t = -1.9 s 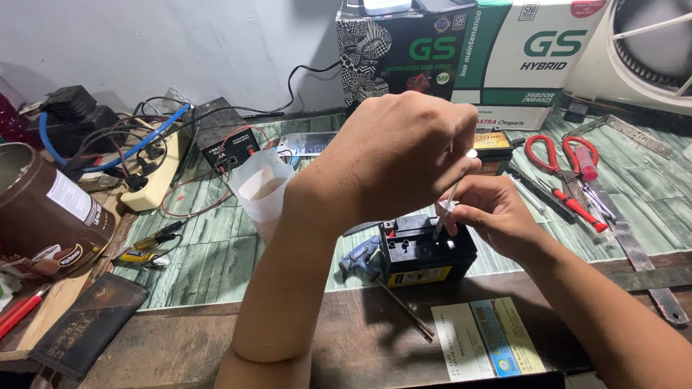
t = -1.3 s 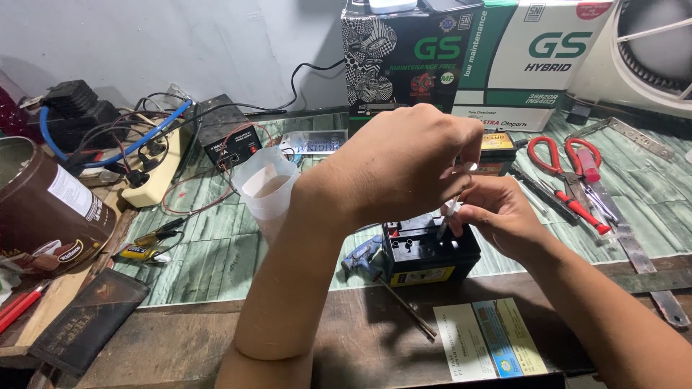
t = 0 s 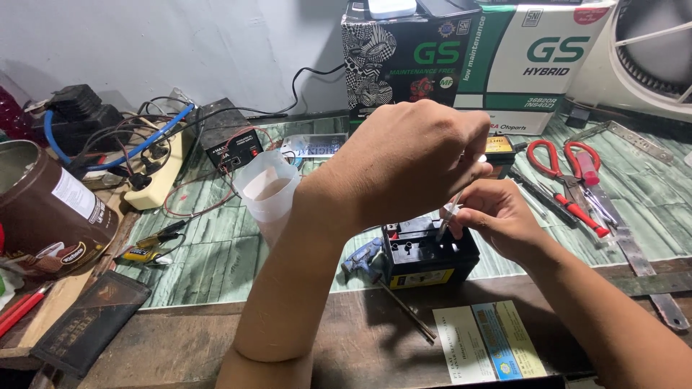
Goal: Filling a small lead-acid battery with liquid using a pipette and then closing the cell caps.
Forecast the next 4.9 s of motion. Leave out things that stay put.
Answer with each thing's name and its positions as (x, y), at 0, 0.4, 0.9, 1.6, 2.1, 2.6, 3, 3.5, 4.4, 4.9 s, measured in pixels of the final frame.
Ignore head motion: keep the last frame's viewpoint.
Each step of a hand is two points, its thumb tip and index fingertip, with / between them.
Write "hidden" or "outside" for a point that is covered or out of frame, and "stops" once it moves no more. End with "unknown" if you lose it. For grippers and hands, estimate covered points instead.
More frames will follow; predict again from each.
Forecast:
thin clear syringe with white plunger: (452, 209) (452, 209) (452, 209) (452, 207) (458, 206) (468, 182) (331, 142) (274, 118) (275, 133) (274, 135)
left hand: (480, 160)/(454, 151) (484, 164)/(458, 152) (491, 170)/(462, 152) (471, 176)/(447, 168) (486, 161)/(458, 152) (506, 153)/(486, 117) (284, 13)/outside (282, 26)/(316, 4) (299, 60)/(332, 74) (286, 68)/(327, 77)
right hand: (458, 215)/(447, 212) (459, 217)/(443, 211) (458, 217)/(442, 210) (456, 211)/(446, 208) (463, 213)/(456, 205) (477, 190)/(488, 151) (328, 155)/(349, 120) (270, 127)/(293, 103) (269, 135)/(301, 115) (270, 139)/(303, 118)

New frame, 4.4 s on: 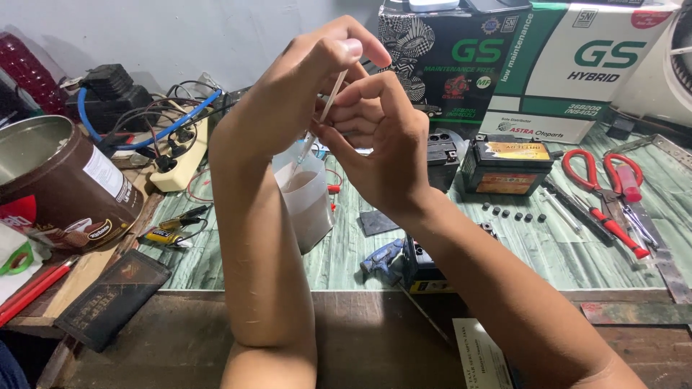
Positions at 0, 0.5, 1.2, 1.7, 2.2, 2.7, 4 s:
thin clear syringe with white plunger: (318, 128) (317, 129) (323, 134) (320, 141) (369, 97) (587, 102) (480, 199)
left hand: (356, 52)/(382, 68) (343, 60)/(378, 72) (343, 94)/(377, 73) (346, 112)/(372, 80) (356, 104)/(371, 58) (385, 130)/(398, 73) (445, 194)/(469, 142)
right hand: (310, 128)/(346, 109) (310, 133)/(348, 113) (315, 132)/(366, 126) (320, 130)/(363, 126) (378, 74)/(413, 64) (609, 83)/(592, 74) (486, 195)/(495, 174)

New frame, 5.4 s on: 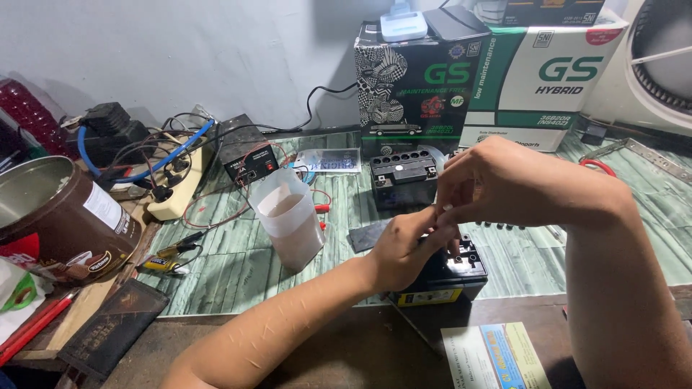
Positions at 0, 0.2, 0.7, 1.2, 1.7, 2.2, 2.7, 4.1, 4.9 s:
right hand: (446, 220)/(450, 226) (450, 218)/(459, 216) (451, 218)/(477, 221) (450, 205)/(477, 214) (477, 209)/(494, 216) (466, 211)/(492, 204) (472, 203)/(498, 201) (461, 203)/(506, 198) (472, 183)/(483, 175)

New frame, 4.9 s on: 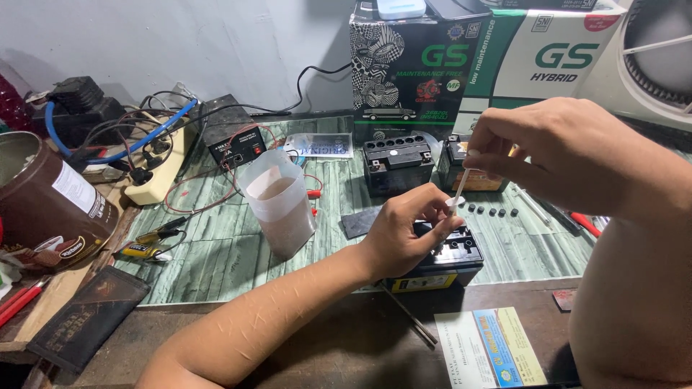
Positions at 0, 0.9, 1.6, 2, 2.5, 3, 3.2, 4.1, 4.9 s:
right hand: (472, 166)/(483, 158) (458, 184)/(481, 178) (470, 166)/(482, 162) (461, 185)/(481, 174) (458, 187)/(497, 185) (466, 171)/(480, 168) (462, 159)/(469, 157) (451, 182)/(467, 174) (469, 151)/(471, 163)

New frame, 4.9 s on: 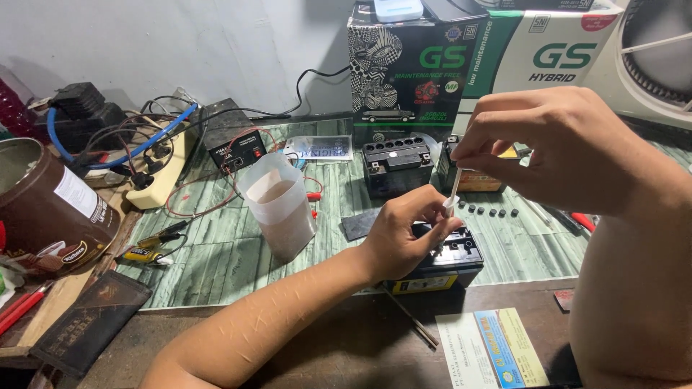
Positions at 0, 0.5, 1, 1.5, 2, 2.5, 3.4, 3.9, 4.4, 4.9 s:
right hand: (467, 152)/(469, 164) (468, 151)/(477, 130) (463, 175)/(474, 165) (462, 187)/(475, 175) (469, 160)/(478, 157) (460, 185)/(492, 182) (451, 178)/(490, 182) (445, 172)/(477, 176) (453, 177)/(465, 167) (458, 177)/(496, 175)

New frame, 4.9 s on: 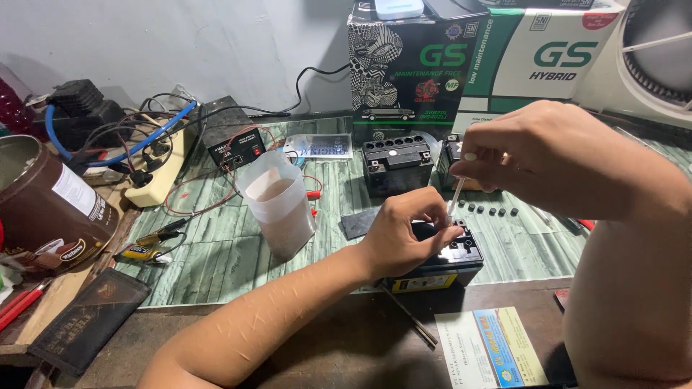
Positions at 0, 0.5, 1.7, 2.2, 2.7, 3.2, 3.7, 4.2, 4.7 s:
thin clear syringe with white plunger: (454, 200) (450, 193) (284, 127) (291, 135) (294, 141) (298, 142) (298, 142) (296, 156) (393, 102)
left hand: (462, 230)/(442, 230) (461, 217)/(452, 213) (306, 141)/(284, 147) (286, 167)/(283, 173) (276, 188)/(264, 154) (267, 206)/(267, 150) (277, 198)/(268, 152) (268, 209)/(269, 155) (270, 207)/(268, 154)
right hand: (458, 175)/(496, 174) (456, 168)/(457, 131) (275, 134)/(286, 61) (288, 147)/(287, 74) (291, 152)/(293, 81) (291, 147)/(298, 98) (289, 143)/(296, 106) (298, 132)/(296, 137) (412, 43)/(421, 44)

